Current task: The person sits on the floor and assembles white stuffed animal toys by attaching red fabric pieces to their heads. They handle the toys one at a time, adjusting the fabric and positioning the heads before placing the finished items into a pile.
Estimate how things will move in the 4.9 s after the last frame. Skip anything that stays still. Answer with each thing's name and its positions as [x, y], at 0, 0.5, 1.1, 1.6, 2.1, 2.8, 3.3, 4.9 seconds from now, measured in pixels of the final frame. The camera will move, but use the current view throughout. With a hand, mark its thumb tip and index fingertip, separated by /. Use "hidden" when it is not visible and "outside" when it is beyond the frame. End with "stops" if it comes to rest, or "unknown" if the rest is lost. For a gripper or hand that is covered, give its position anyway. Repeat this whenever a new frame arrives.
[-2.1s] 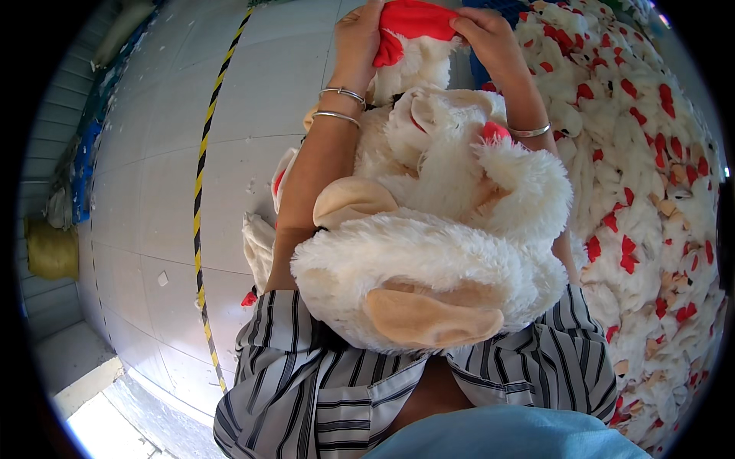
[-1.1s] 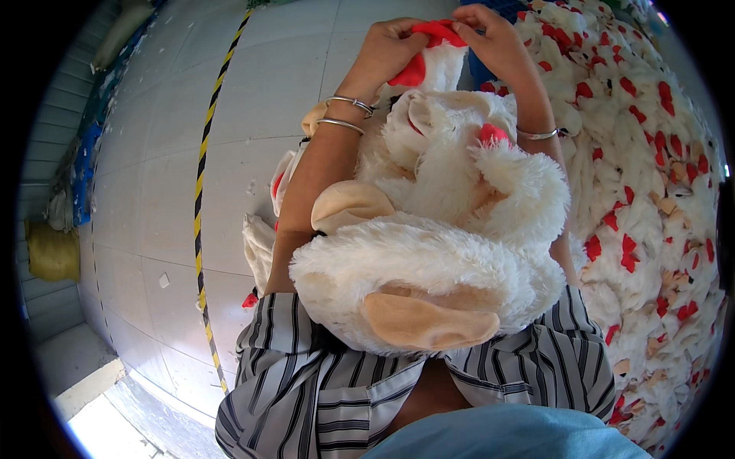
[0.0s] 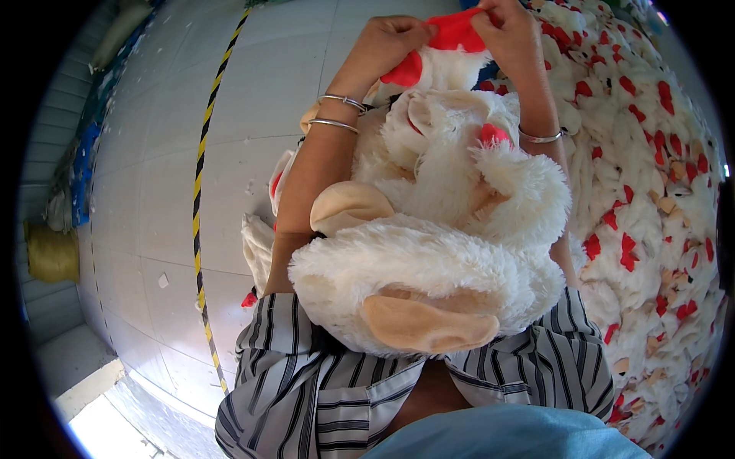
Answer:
white plush lamb skin with red feet: [442, 62] [425, 63] [424, 58] [425, 55] [427, 66] [430, 70] [451, 56] hidden
white plush lamb skin with red feet: [434, 266] [434, 266] [434, 266] [434, 266] [434, 266] [434, 266] [434, 266] [418, 293]
left hand: [428, 29]/[429, 35] [390, 5]/[400, 0] [411, 24]/[414, 11] [405, 21]/[399, 20] [428, 29]/[425, 38] [429, 37]/[424, 41] outside [444, 32]/[452, 38]
right hand: [485, 16]/[486, 15] [438, 36]/[439, 27] [452, 20]/[449, 22] [463, 21]/[458, 22] [439, 28]/[432, 32] [446, 30]/[438, 27] [552, 34]/[555, 31] [505, 323]/[455, 282]

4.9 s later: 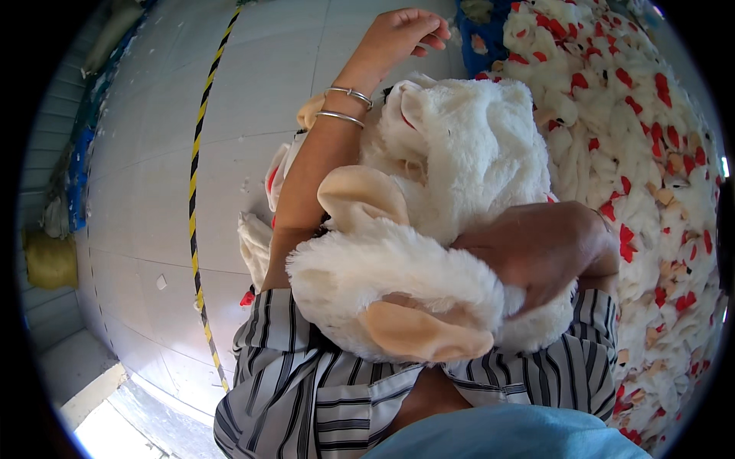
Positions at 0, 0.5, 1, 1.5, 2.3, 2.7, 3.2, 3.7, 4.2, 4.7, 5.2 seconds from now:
white plush lamb skin with red feet: [419, 285] [406, 140] [391, 50] [381, 38] [358, 47] [384, 32] [409, 23] [401, 39] [413, 35] [425, 45] [375, 44]
left hand: [432, 21]/[440, 27] [458, 35]/[474, 48] [363, 14]/[374, 16] [267, 12]/outside [263, 10]/[280, 5] [274, 14]/[281, 11] [424, 43]/[420, 21] [359, 5]/outside outside [416, 28]/[404, 12] [351, 8]/[362, 6]

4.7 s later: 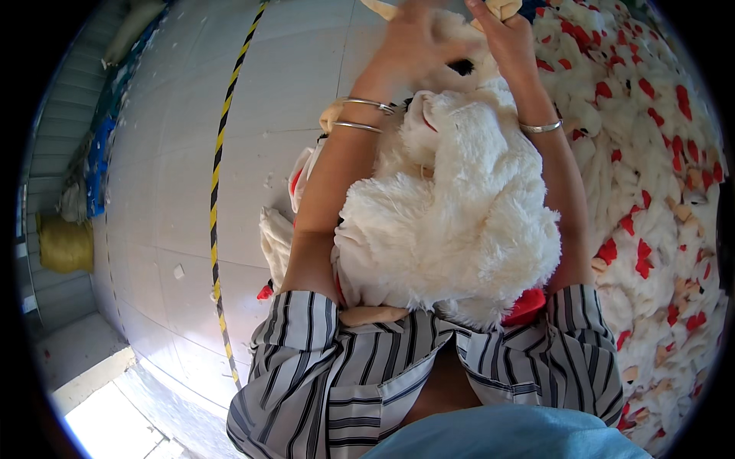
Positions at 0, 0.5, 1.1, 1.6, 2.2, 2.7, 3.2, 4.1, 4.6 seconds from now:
white plush lamb skin with red feet: [459, 52] [410, 47] [402, 43] [403, 43] [424, 45] [465, 37] [469, 45] [494, 36] [475, 35]
left hand: [452, 34]/[440, 17] [387, 9]/[398, 8] [374, 1]/[395, 5] [371, 2]/[388, 5] [408, 10]/[429, 22] [467, 65]/[454, 69] [448, 32]/[437, 28] [480, 69]/[457, 13] [474, 66]/[459, 34]
right hand: [478, 3]/[481, 19] [468, 13]/[466, 16] [433, 44]/[427, 32] [427, 49]/[429, 31] [427, 61]/[424, 57] [514, 1]/[496, 6] [489, 24]/[487, 15] [541, 16]/[522, 1] [504, 25]/[495, 16]

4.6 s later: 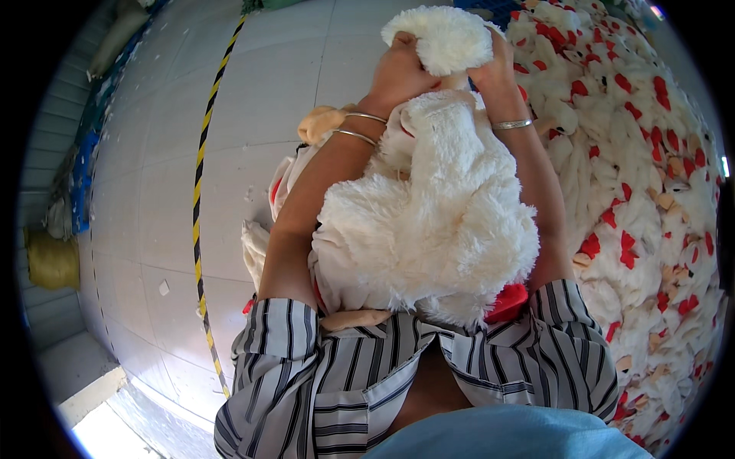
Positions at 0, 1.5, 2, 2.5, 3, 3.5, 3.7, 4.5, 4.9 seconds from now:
white plush lamb skin with red feet: [446, 40] [430, 70] [438, 66] [420, 71] [421, 75] [422, 76] [421, 76] [427, 77] [398, 73]
left hand: [444, 70]/[430, 40] [429, 54]/[418, 33] [430, 57]/[423, 48] [412, 43]/[402, 38] [416, 43]/[417, 47] [415, 45]/[414, 50] [416, 42]/[419, 46] [417, 50]/[422, 51] [373, 8]/[386, 17]
right hand: [474, 29]/[466, 21] [443, 31]/[436, 27] [452, 30]/[444, 26] [420, 40]/[420, 49] [428, 41]/[423, 48] [427, 41]/[422, 49] [430, 37]/[425, 44] [444, 54]/[432, 42] [423, 47]/[424, 38]

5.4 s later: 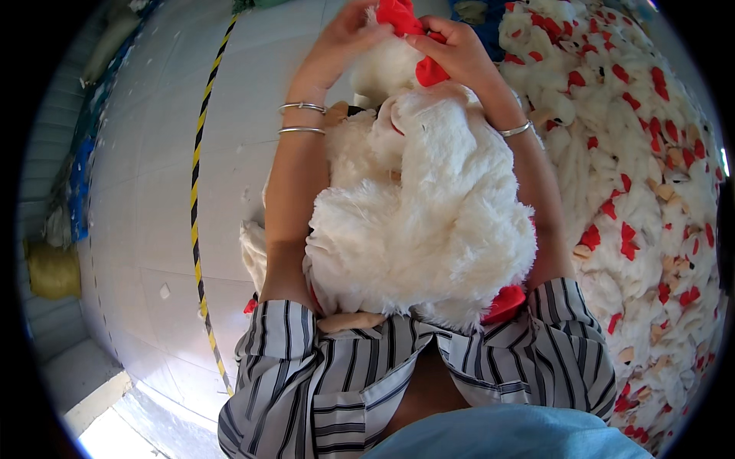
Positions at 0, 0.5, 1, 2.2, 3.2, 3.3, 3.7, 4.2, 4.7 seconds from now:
white plush lamb skin with red feet: [430, 216] [430, 216] [430, 216] [430, 216] [430, 216] [430, 216] [431, 217] [437, 156] [442, 116]
left hand: [375, 15]/[385, 10] [385, 26]/[381, 23] [399, 36]/[396, 24] [365, 32]/[365, 33] outside/[392, 1] [381, 1]/[399, 4] [387, 10]/[401, 14] [435, 43]/[456, 45] [399, 69]/[409, 49]
right hand: [409, 41]/[410, 35] [397, 42]/[406, 30] [405, 43]/[407, 33] [431, 41]/[436, 36] unknown

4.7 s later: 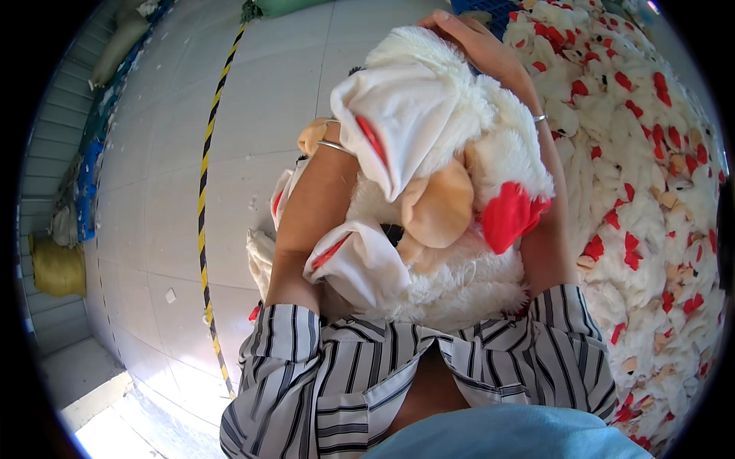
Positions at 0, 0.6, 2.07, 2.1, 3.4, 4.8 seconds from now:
white plush lamb skin with red feet: [442, 132] [447, 122] [426, 69] [426, 73] [451, 80] [410, 76]
left hand: [402, 84]/[413, 64] [394, 32]/[412, 41] [381, 36]/[387, 30] [383, 37]/[389, 31] [430, 75]/[425, 56] [396, 33]/[397, 59]
right hand: [431, 22]/[421, 29] [423, 67]/[415, 44] [448, 29]/[428, 26] [445, 33]/[427, 30] [475, 18]/[471, 21] [418, 49]/[420, 49]

